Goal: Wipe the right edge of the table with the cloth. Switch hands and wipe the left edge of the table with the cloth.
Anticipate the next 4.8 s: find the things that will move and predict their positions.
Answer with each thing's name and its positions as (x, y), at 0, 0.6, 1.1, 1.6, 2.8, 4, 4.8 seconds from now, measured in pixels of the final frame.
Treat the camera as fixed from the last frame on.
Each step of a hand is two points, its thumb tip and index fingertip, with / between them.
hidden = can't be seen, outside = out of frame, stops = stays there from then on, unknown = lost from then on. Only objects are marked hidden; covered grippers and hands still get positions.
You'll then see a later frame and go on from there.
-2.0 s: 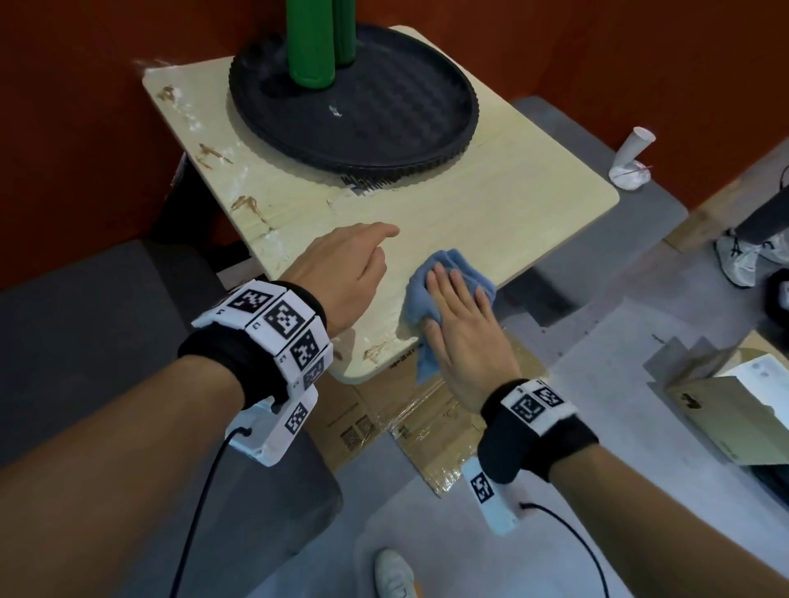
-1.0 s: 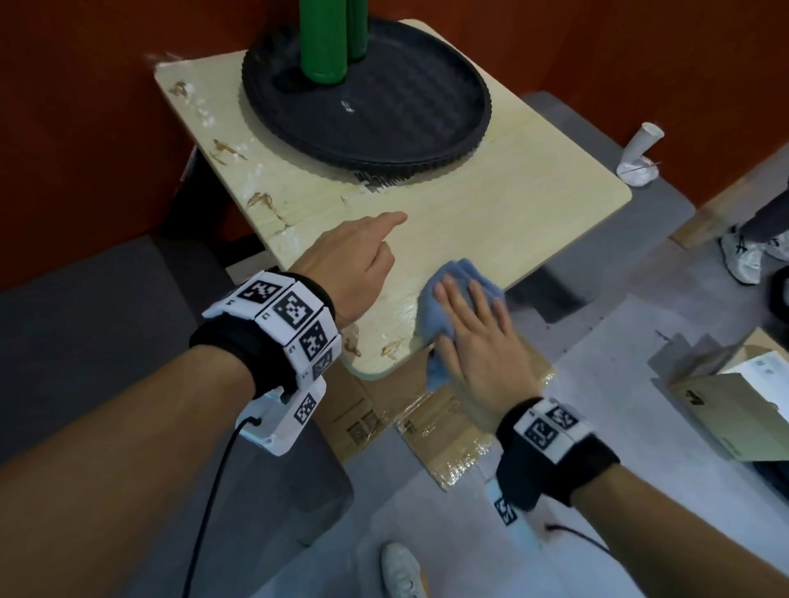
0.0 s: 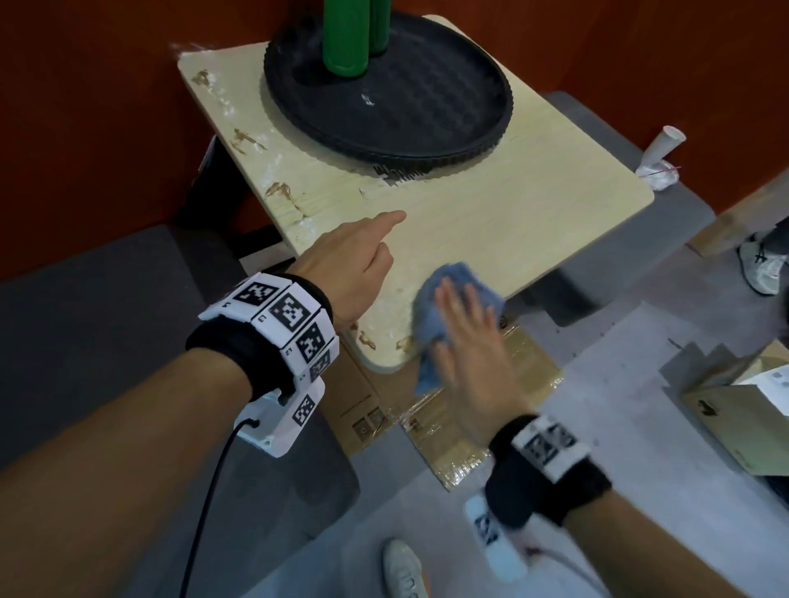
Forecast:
blue cloth: (451, 311) (461, 296) (424, 314) (423, 312) (396, 321) (388, 309) (374, 295)
left hand: (380, 240)/(400, 207) (390, 243)/(412, 212) (376, 236)/(397, 205) (360, 235)/(382, 203) (342, 256)/(364, 222) (416, 322)/(365, 287) (399, 321)/(354, 281)
right hand: (434, 333)/(441, 283) (440, 315)/(439, 269) (395, 339)/(400, 287) (392, 316)/(404, 269) (420, 350)/(411, 299) (472, 262)/(482, 222) (476, 241)/(481, 204)

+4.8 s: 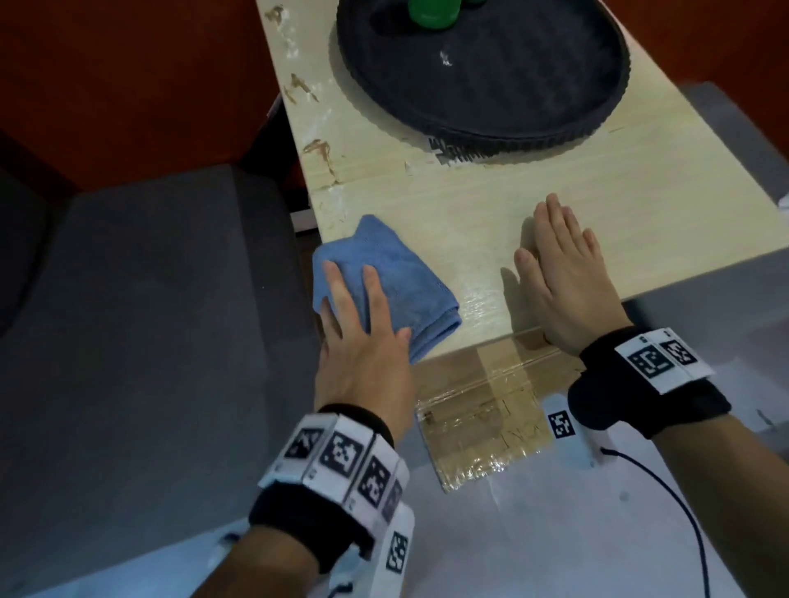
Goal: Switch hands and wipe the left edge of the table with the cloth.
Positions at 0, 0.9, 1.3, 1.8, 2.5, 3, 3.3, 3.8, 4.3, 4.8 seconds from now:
blue cloth: (383, 286) (402, 301) (387, 276) (394, 305) (369, 265) (386, 307) (382, 307) (518, 282) (447, 302) (649, 245)
left hand: (403, 322)/(365, 265) (419, 296)/(387, 273) (407, 289)/(373, 239) (426, 324)/(385, 268) (408, 289)/(372, 234) (437, 340)/(394, 277) (416, 340)/(390, 285) (546, 322)/(586, 260) (459, 348)/(492, 292) (663, 284)/(709, 228)
right hand: (523, 250)/(543, 205) (498, 250)/(517, 204) (496, 248)/(521, 201) (491, 244)/(517, 199) (495, 235)/(525, 186) (534, 224)/(562, 183) (646, 285)/(677, 248) (661, 343)/(699, 301) (674, 356)/(714, 320) (709, 301)/(745, 263)

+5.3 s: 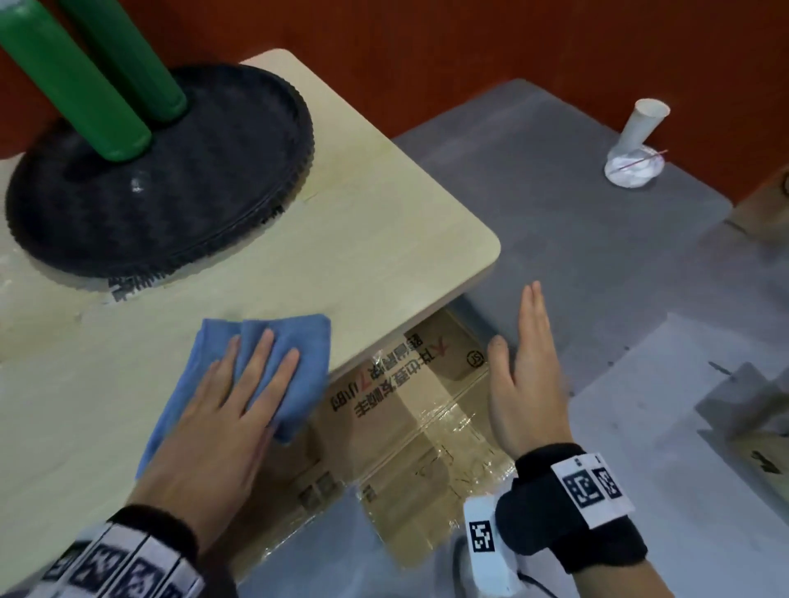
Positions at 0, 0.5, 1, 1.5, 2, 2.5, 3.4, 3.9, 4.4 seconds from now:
blue cloth: (249, 377) (421, 263) (181, 423) (312, 336) (340, 322) (343, 316) (392, 281) (451, 243) (362, 308)
left hand: (271, 423)/(288, 348) (447, 291)/(460, 238) (202, 479)/(223, 393) (342, 377)/(344, 321) (361, 357)/(374, 298) (373, 350)/(375, 297) (418, 298)/(404, 251) (497, 267)/(475, 223) (364, 362)/(386, 273)
right hand: (498, 332)/(530, 281) (509, 326)/(539, 275) (519, 338)/(556, 288) (489, 323)/(524, 273) (509, 326)/(546, 278) (503, 313)/(539, 265) (548, 290)/(580, 250) (525, 247)/(554, 210) (546, 210)/(550, 183)

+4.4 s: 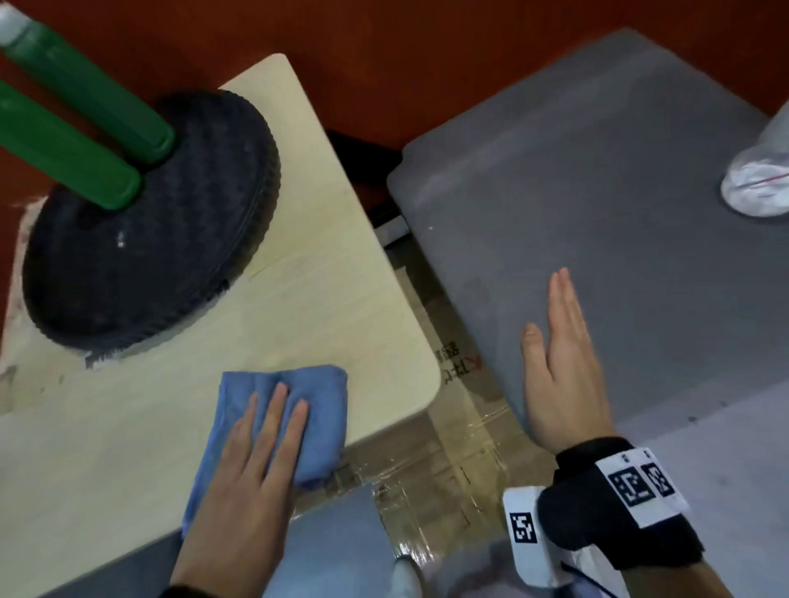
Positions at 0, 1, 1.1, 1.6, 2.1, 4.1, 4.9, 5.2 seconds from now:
blue cloth: (274, 429) (362, 269) (369, 287) (366, 260) (327, 184) (188, 481) (113, 521) (26, 568)
left hand: (276, 482)/(298, 398) (416, 277)/(370, 208) (437, 302)/(378, 237) (416, 271)/(351, 211) (358, 193)/(322, 146) (249, 509)/(225, 449) (163, 542)/(134, 483) (69, 589)/(63, 525)
right hand: (533, 325)/(558, 272) (450, 264)/(447, 222) (444, 268)/(439, 231) (424, 274)/(390, 247) (411, 289)/(389, 264) (410, 310)/(390, 258) (214, 441)/(209, 374) (182, 456)/(180, 386)

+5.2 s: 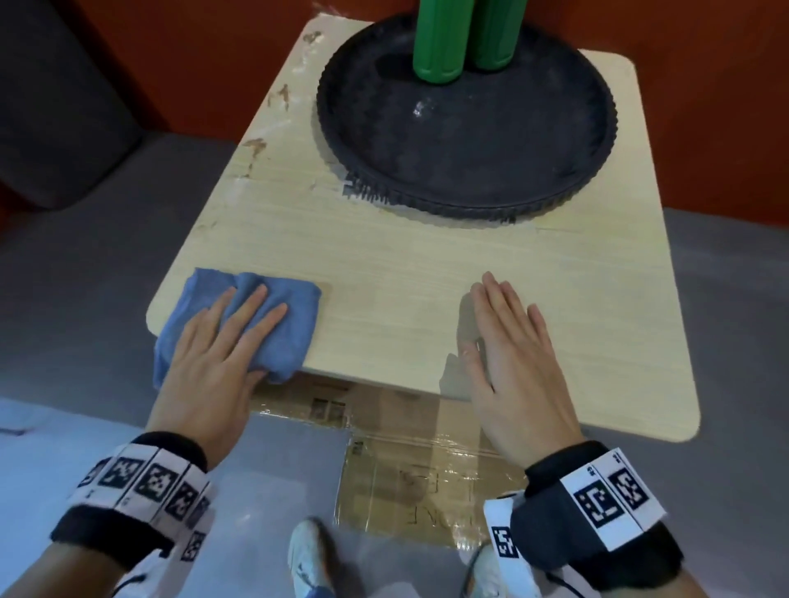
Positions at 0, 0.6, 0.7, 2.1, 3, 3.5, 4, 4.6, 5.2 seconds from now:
blue cloth: (239, 323) (207, 314) (209, 314) (224, 216) (274, 143) (263, 153) (236, 192) (240, 164) (230, 186)
left hand: (261, 365)/(277, 310) (214, 357)/(246, 307) (216, 363)/(247, 309) (222, 256)/(222, 186) (276, 156)/(275, 113) (263, 171)/(270, 125) (231, 210)/(246, 167) (237, 195)/(247, 143) (213, 217)/(232, 177)
right hand: (468, 338)/(480, 279) (338, 335)/(369, 280) (337, 335)/(369, 280) (211, 272)/(262, 231) (222, 243)/(269, 196) (225, 247)/(271, 198) (226, 253)/(271, 201) (246, 259)/(269, 202) (246, 260)/(266, 201)

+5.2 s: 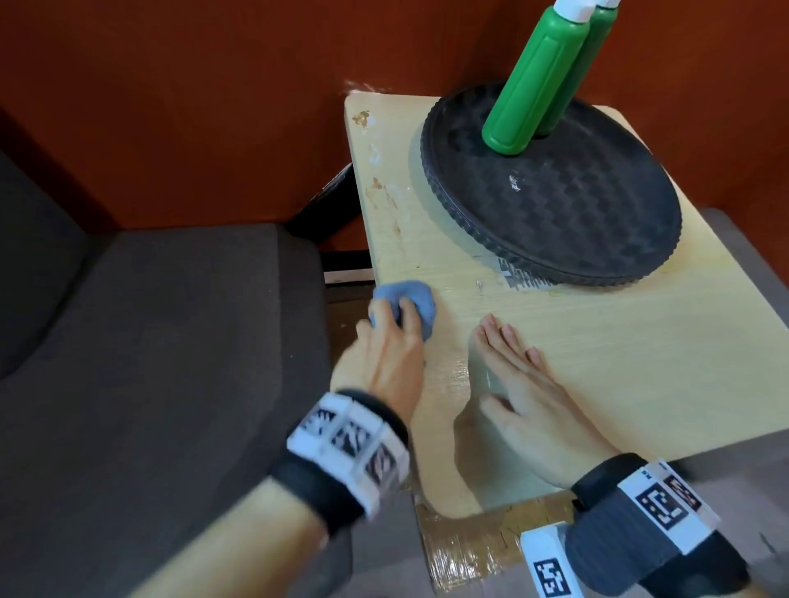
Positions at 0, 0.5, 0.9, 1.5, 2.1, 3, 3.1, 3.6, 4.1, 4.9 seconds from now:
blue cloth: (404, 309) (396, 340) (402, 335) (418, 386) (396, 272) (395, 280) (388, 242) (393, 260) (388, 239) (375, 206)
left hand: (401, 351)/(397, 298) (386, 383)/(402, 359) (370, 368)/(417, 336) (369, 419)/(434, 391) (362, 298)/(422, 265) (349, 314)/(420, 275) (351, 282)/(414, 239) (348, 293)/(417, 258) (350, 268)/(409, 238) (346, 241)/(398, 205)
right hand: (482, 389)/(474, 320) (477, 389)/(473, 319) (475, 389)/(473, 320) (491, 392)/(473, 322) (496, 400)/(473, 320) (473, 376)/(472, 314) (473, 375)/(472, 315) (464, 313)/(465, 261) (445, 319)/(447, 275) (425, 293)/(437, 237)

